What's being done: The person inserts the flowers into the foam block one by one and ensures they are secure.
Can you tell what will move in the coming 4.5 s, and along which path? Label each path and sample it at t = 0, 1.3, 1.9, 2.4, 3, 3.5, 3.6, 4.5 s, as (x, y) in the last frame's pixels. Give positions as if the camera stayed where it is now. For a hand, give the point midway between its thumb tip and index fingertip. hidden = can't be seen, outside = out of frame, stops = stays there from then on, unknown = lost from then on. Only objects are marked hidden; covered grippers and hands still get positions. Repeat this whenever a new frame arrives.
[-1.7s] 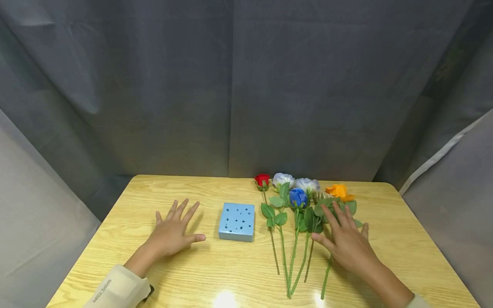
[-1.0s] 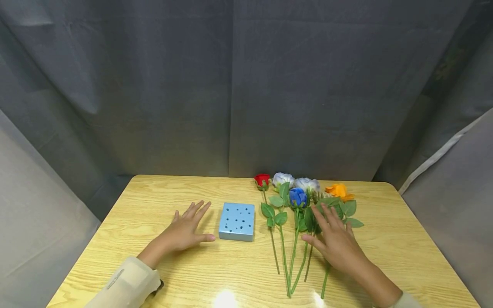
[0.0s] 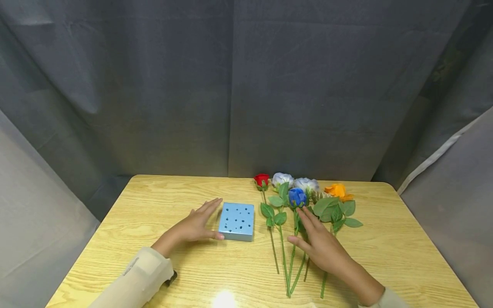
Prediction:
right hand: (298, 219) (282, 222) (278, 228) (277, 231) (276, 230) (284, 229) (284, 228) (275, 226)

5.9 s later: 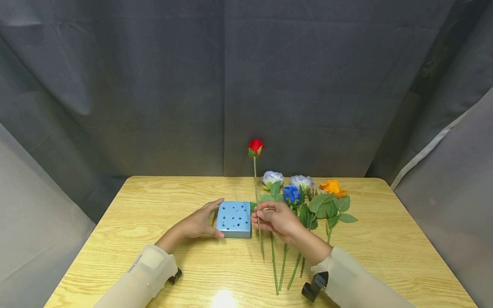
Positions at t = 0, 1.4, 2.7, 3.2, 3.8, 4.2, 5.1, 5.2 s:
red rose: (257, 191) (241, 155) (228, 149) (225, 155) (228, 159) (226, 161) (230, 161) (230, 161)
right hand: (263, 210) (244, 188) (231, 181) (230, 184) (231, 188) stops

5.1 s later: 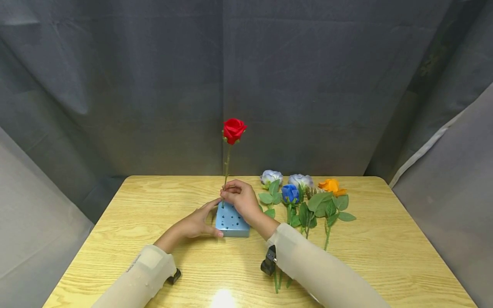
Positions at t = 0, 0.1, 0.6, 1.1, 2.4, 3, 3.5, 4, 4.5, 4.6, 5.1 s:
white rose with leafy stem: (270, 214) (270, 214) (270, 214) (270, 214) (270, 214) (270, 214) (270, 214) (270, 214) (270, 214) (270, 214) (268, 224)
right hand: (229, 190) (230, 190) (231, 191) (234, 192) (258, 203) (271, 213) (277, 221) (277, 227) (276, 230) stops

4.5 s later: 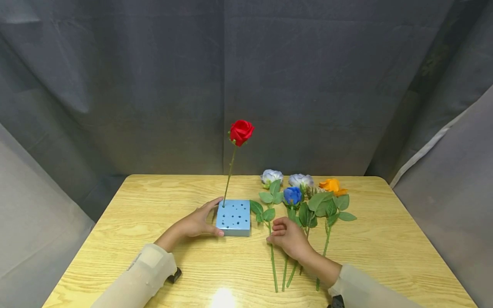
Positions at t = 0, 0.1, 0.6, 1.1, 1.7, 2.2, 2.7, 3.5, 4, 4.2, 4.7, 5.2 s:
white rose with leafy stem: (270, 222) (270, 222) (270, 223) (269, 223) (270, 222) (269, 220) (268, 217) (263, 191) (260, 173) (260, 168) (255, 153) (247, 149)
right hand: (276, 230) (276, 231) (275, 231) (275, 230) (275, 225) (273, 220) (274, 217) (265, 209) (261, 199) (260, 195) (250, 189) (245, 180)

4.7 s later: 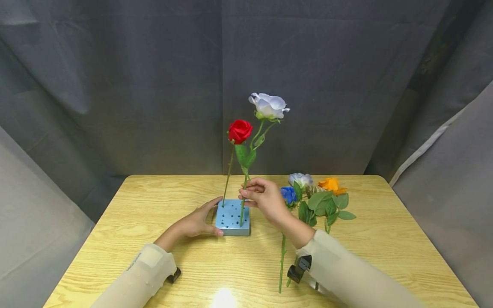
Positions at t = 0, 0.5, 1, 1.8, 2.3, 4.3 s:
white rose with leafy stem: (251, 153) (243, 148) (241, 146) (241, 146) (242, 150) (240, 156)
right hand: (249, 189) (244, 180) (242, 175) (242, 176) (241, 180) (239, 196)

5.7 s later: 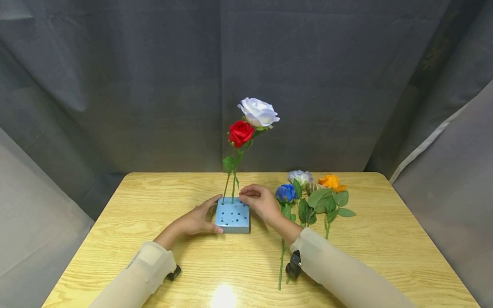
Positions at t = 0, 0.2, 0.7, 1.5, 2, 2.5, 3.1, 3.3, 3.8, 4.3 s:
blue rose: (283, 240) (283, 240) (283, 240) (283, 240) (283, 240) (283, 240) (283, 240) (283, 240) (285, 232) (285, 231)
right hand: (247, 194) (251, 195) (261, 198) (280, 207) (289, 216) (294, 224) (292, 228) stops

